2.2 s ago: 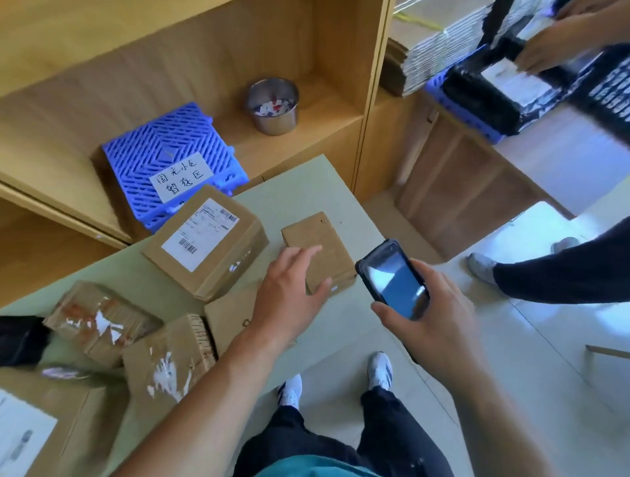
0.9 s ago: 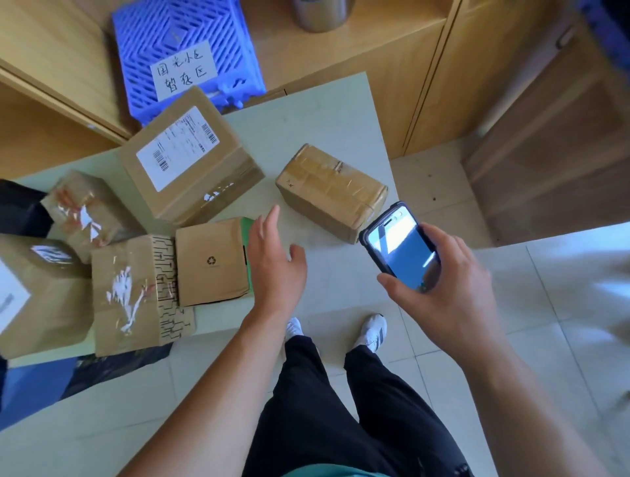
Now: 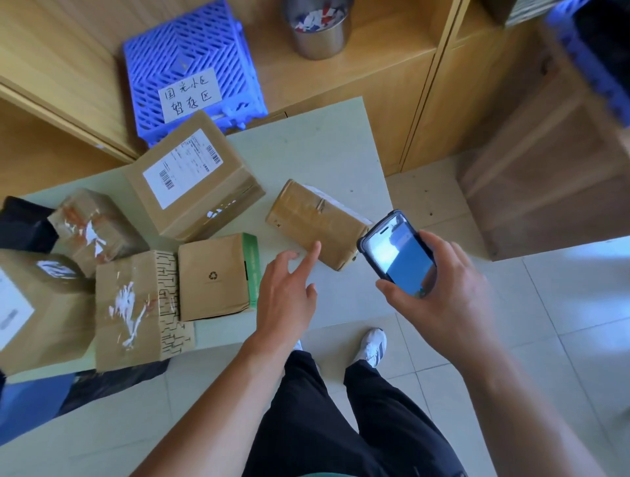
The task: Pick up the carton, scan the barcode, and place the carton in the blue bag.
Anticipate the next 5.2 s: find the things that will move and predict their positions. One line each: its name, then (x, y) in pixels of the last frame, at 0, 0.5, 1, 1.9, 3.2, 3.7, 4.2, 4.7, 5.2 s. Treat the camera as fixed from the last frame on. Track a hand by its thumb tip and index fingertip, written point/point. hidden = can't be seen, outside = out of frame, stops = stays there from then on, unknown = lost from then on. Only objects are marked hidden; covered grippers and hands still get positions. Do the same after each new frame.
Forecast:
black handheld barcode scanner: (399, 255) (377, 266) (405, 268) (379, 272) outside outside outside outside outside
small oblong brown carton: (318, 224) (329, 209) (332, 198) (304, 235) outside outside outside (88, 306) (88, 306)
left hand: (310, 284)/(313, 240) (285, 294)/(285, 265) (360, 233)/(370, 187) (315, 268)/(271, 223) outside outside outside outside outside
right hand: (380, 284)/(415, 234) (359, 297)/(393, 244) (384, 297)/(422, 248) (364, 300)/(398, 250) outside outside outside outside outside

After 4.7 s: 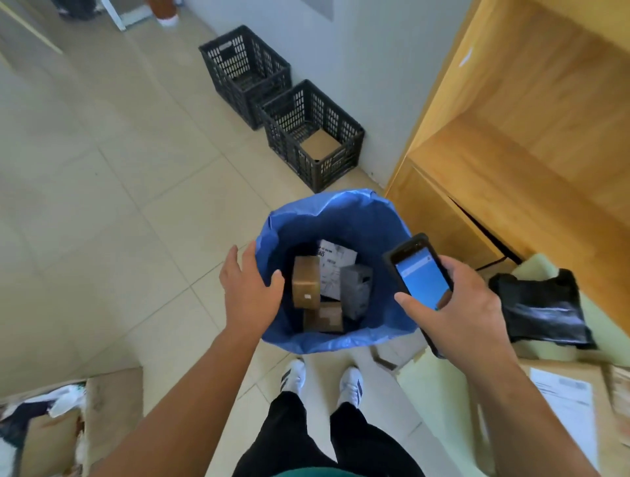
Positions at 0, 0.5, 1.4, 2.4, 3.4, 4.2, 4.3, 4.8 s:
black handheld barcode scanner: (420, 273) (456, 317) outside outside outside outside outside outside
left hand: (276, 273)/(251, 244) (334, 259)/(320, 217) outside outside outside outside outside outside
right hand: (399, 295)/(433, 261) (423, 326)/(484, 304) outside outside outside outside outside outside

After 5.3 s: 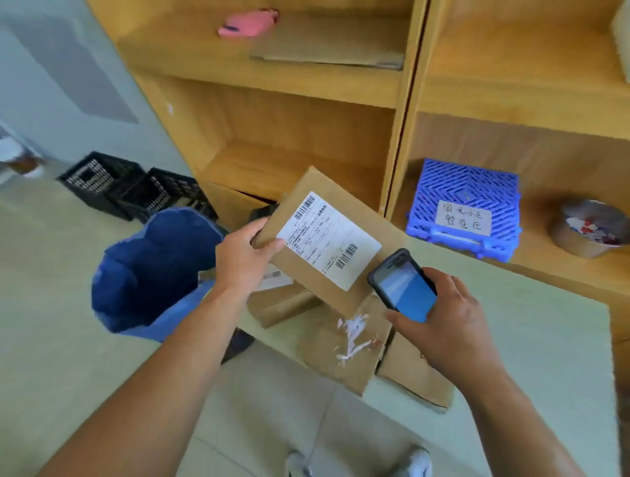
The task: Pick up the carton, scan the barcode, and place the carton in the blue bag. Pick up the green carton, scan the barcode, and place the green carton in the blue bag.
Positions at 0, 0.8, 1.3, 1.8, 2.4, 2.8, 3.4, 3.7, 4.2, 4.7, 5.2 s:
black handheld barcode scanner: (405, 286) (120, 261) (127, 213) (124, 211) (150, 240) (239, 310) (408, 465) (461, 446) (541, 473) (556, 460) (562, 434)
brown carton with white label: (330, 241) (90, 308) (114, 276) (158, 291) stops
green-edged carton: (415, 372) (415, 372) (415, 372) (415, 372) (415, 372) (415, 372) (415, 372) (415, 372) (424, 352) (412, 354) (465, 366)
left hand: (282, 240)/(277, 218) outside (29, 284)/(25, 276) (76, 264)/(68, 255) (115, 229)/(111, 211) (196, 250)/(197, 216) (340, 362)/(351, 321) (401, 359)/(417, 322) (460, 414)/(473, 375) (436, 416)/(444, 396) (492, 385)/(498, 375)
right hand: (389, 315)/(420, 273) (103, 282)/(131, 244) (109, 224)/(139, 199) (107, 220)/(138, 199) (129, 248)/(169, 232) (210, 321)/(265, 305) (372, 463)/(437, 470) (426, 442)/(488, 454) (512, 470)/outside (533, 469)/(580, 459) (538, 445)/(580, 432)

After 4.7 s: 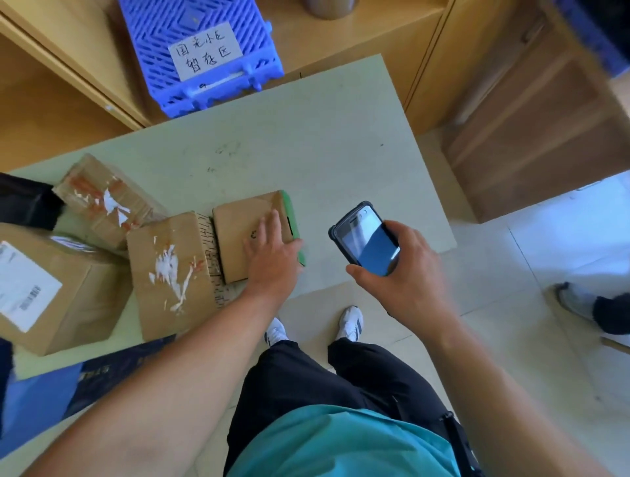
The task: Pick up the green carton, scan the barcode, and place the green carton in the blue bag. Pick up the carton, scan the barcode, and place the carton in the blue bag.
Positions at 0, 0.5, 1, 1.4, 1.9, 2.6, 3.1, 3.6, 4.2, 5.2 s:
black handheld barcode scanner: (366, 240) (355, 217) (349, 218) (322, 227) (236, 256) outside outside outside outside (11, 384)
green-edged carton: (256, 234) (278, 217) (265, 225) (254, 233) (171, 217) outside outside (1, 385) (76, 321) (76, 321)
left hand: (302, 269)/(299, 248) (299, 217)/(302, 202) (259, 187)/(264, 187) (246, 215)/(238, 178) (95, 177)/(64, 143) outside outside outside outside outside
right hand: (350, 265)/(385, 222) (340, 245)/(370, 201) (332, 244)/(366, 200) (311, 259)/(341, 206) (237, 292)/(249, 223) outside outside outside outside outside/(34, 354)

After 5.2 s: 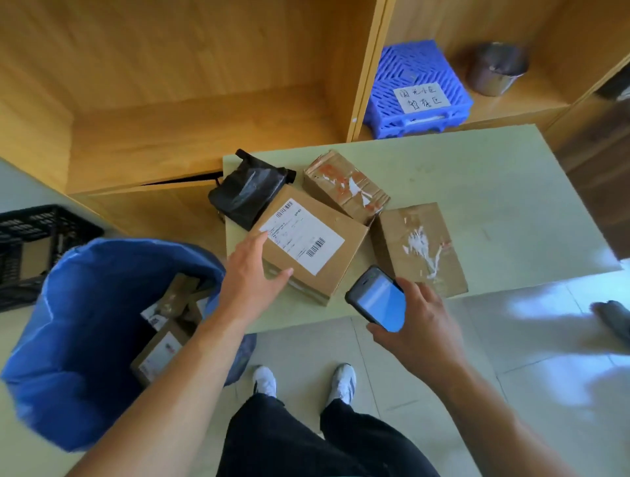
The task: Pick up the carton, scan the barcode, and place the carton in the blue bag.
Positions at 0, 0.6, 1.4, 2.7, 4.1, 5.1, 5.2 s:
black handheld barcode scanner: (379, 300) (385, 298) (328, 261) (218, 273) (529, 312) (466, 286) (461, 285)
large brown carton with white label: (307, 241) (309, 241) (283, 250) (152, 346) stops
carton with black line pattern and torn label: (420, 250) (420, 250) (420, 250) (420, 250) (422, 242) (381, 251) (382, 251)
left hand: (290, 267)/(267, 229) (278, 244)/(250, 212) (236, 245)/(226, 236) (105, 270)/(42, 229) (437, 292)/(468, 260) (369, 307)/(377, 275) (378, 298)/(377, 266)
right hand: (369, 325)/(397, 278) (379, 323)/(402, 280) (316, 287)/(346, 241) (205, 303)/(238, 247) (521, 331)/(544, 305) (461, 309)/(480, 273) (457, 308)/(475, 270)

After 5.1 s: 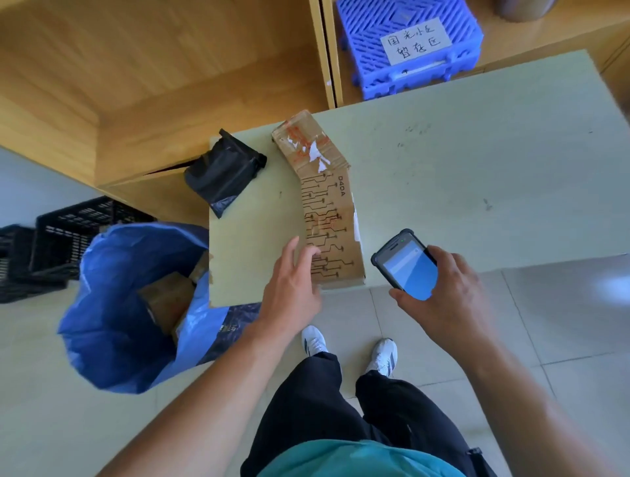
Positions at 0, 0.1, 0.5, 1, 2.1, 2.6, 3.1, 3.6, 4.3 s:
black handheld barcode scanner: (407, 266) (399, 264) (405, 265) (400, 274) (102, 201) (3, 247) (105, 220) (319, 152) (382, 173)
carton with black line pattern and torn label: (332, 228) (331, 228) (330, 221) (322, 229) (68, 199) (13, 256) hidden hidden hidden
small carton with orange tape: (309, 145) (309, 145) (309, 145) (309, 145) (309, 145) (309, 145) (309, 145) (309, 145) (322, 142)
left hand: (310, 287)/(317, 253) (316, 277)/(315, 245) (363, 260)/(325, 208) (348, 269)/(311, 225) outside outside (71, 251)/(41, 211) (257, 175)/(238, 132) (355, 177)/(350, 151)
right hand: (394, 292)/(429, 251) (388, 290)/(421, 248) (390, 292)/(427, 252) (387, 297)/(424, 257) (96, 246)/(123, 177) outside/(19, 205) (94, 252)/(123, 192) (311, 182)/(341, 130) (374, 194)/(399, 161)

